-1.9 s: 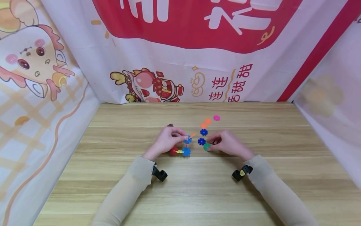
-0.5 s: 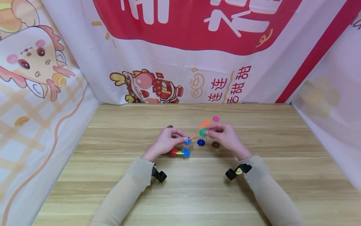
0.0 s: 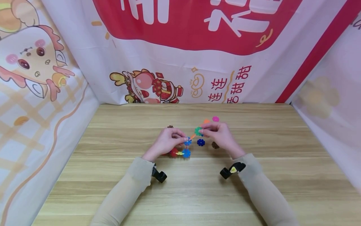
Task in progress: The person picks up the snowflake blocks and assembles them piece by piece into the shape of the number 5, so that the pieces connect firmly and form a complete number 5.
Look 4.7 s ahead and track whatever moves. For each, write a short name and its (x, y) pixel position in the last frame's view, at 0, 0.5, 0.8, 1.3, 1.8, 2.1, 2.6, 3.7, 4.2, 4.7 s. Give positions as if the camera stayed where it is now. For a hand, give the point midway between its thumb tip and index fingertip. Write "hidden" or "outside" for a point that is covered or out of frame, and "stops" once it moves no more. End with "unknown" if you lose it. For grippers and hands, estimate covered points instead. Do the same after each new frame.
multicolored snowflake block chain: (186, 153) (186, 153) (185, 154) (189, 153) (194, 157) (193, 157) (190, 154) stops
green snowflake block: (199, 131) (196, 133) (196, 133) (194, 130) (192, 131) (189, 132) (186, 130) stops
dark blue snowflake block: (201, 143) (201, 143) (201, 143) (201, 143) (201, 143) (201, 143) (201, 143) (198, 137) (194, 128) (192, 128)
left hand: (184, 139) (184, 139) (184, 138) (183, 139) (183, 142) (184, 132) stops
right hand: (197, 129) (196, 131) (195, 131) (193, 128) (191, 129) (189, 129) (197, 134) (196, 136) (193, 126) (191, 127)

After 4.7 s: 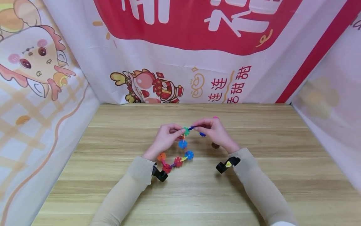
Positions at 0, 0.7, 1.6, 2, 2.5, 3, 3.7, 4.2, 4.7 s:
brown snowflake block: (215, 145) (215, 145) (215, 145) (215, 144) (216, 143) (210, 136) (200, 125) (198, 125) (197, 126)
right hand: (191, 127) (190, 129) (201, 132) (212, 143) (212, 144) (207, 136) (199, 123) (197, 123) (196, 124)

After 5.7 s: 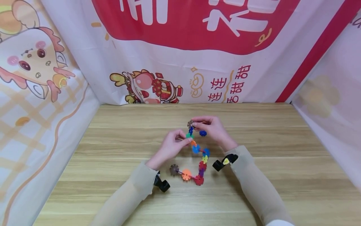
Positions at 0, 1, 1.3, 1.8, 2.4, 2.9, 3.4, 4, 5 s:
green snowflake block: (190, 137) (184, 138) (184, 138) (184, 139) stops
dark blue snowflake block: (191, 130) (185, 131) (185, 132) stops
dark blue snowflake block: (203, 133) (203, 133) (202, 132) (201, 131) (197, 124) (193, 124) stops
left hand: (187, 139) (180, 125) (181, 125) (182, 125) stops
right hand: (190, 121) (200, 124) (200, 132) (198, 131) (195, 123) (193, 123) (191, 125) (200, 120) (198, 125)

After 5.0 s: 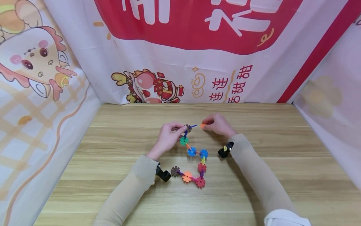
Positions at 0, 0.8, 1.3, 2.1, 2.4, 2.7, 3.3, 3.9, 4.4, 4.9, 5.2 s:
orange snowflake block: (203, 126) (204, 127) (205, 126) (201, 125) (200, 126) (199, 126) (199, 126) (199, 126) (198, 126) (197, 123) (195, 121)
right hand: (200, 125) (200, 127) (200, 124) (198, 121) (196, 122) (195, 123) (207, 113) (206, 116) (204, 119) stops

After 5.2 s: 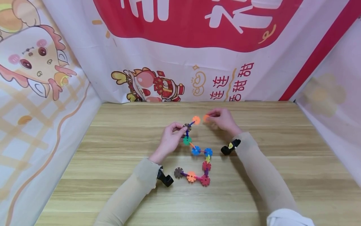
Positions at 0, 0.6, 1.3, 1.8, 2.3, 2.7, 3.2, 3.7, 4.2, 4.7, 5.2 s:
green snowflake block: (187, 141) (189, 146) (188, 148) (187, 149) (187, 150) stops
dark blue snowflake block: (187, 134) (188, 139) (187, 142) (186, 143) (186, 144) (187, 144) stops
brown snowflake block: (187, 127) (188, 133) (187, 137) stops
dark blue snowflake block: (192, 123) (192, 128) (190, 132) (190, 131) (190, 132) (190, 132) stops
orange snowflake block: (196, 120) (196, 124) (196, 127) (194, 127) (194, 128) stops
orange snowflake block: (206, 117) (202, 122) (202, 125) (203, 126) (201, 127) (200, 129) stops
right hand: (203, 117) (199, 121) (198, 125) (201, 126) (198, 127) (197, 128) (196, 129) (200, 125) (213, 117) stops

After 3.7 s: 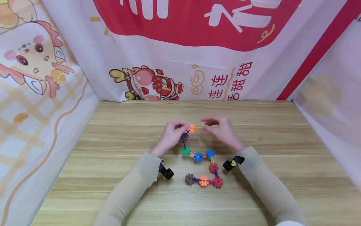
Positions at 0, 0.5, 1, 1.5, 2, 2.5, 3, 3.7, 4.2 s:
green snowflake block: (186, 151) (186, 151) (186, 152) (186, 151) (187, 151) (186, 152) (186, 152) (186, 149) (185, 143)
dark blue snowflake block: (184, 145) (183, 144) (184, 145) (185, 145) (185, 144) (184, 145) (184, 145) (185, 143) (183, 136)
brown snowflake block: (184, 138) (183, 138) (184, 138) (184, 138) (184, 137) (184, 138) (184, 138) (185, 136) (184, 129)
orange snowflake block: (192, 128) (191, 129) (191, 129) (191, 128) (191, 128) (191, 128) (191, 129) (193, 127) (190, 120)
orange snowflake block: (198, 128) (197, 129) (198, 128) (197, 128) (197, 127) (197, 128) (197, 128) (198, 126) (196, 120)
pink snowflake block: (215, 116) (215, 116) (215, 117) (213, 116) (207, 124) (204, 126) (203, 128) (203, 126) (202, 120)
left hand: (186, 125) (186, 126) (187, 126) (185, 126) (185, 125) (185, 126) (186, 126) (187, 124) (186, 117)
right hand: (199, 123) (211, 115) (212, 116) (211, 115) (206, 121) (203, 124) (201, 125) (201, 123) (207, 130)

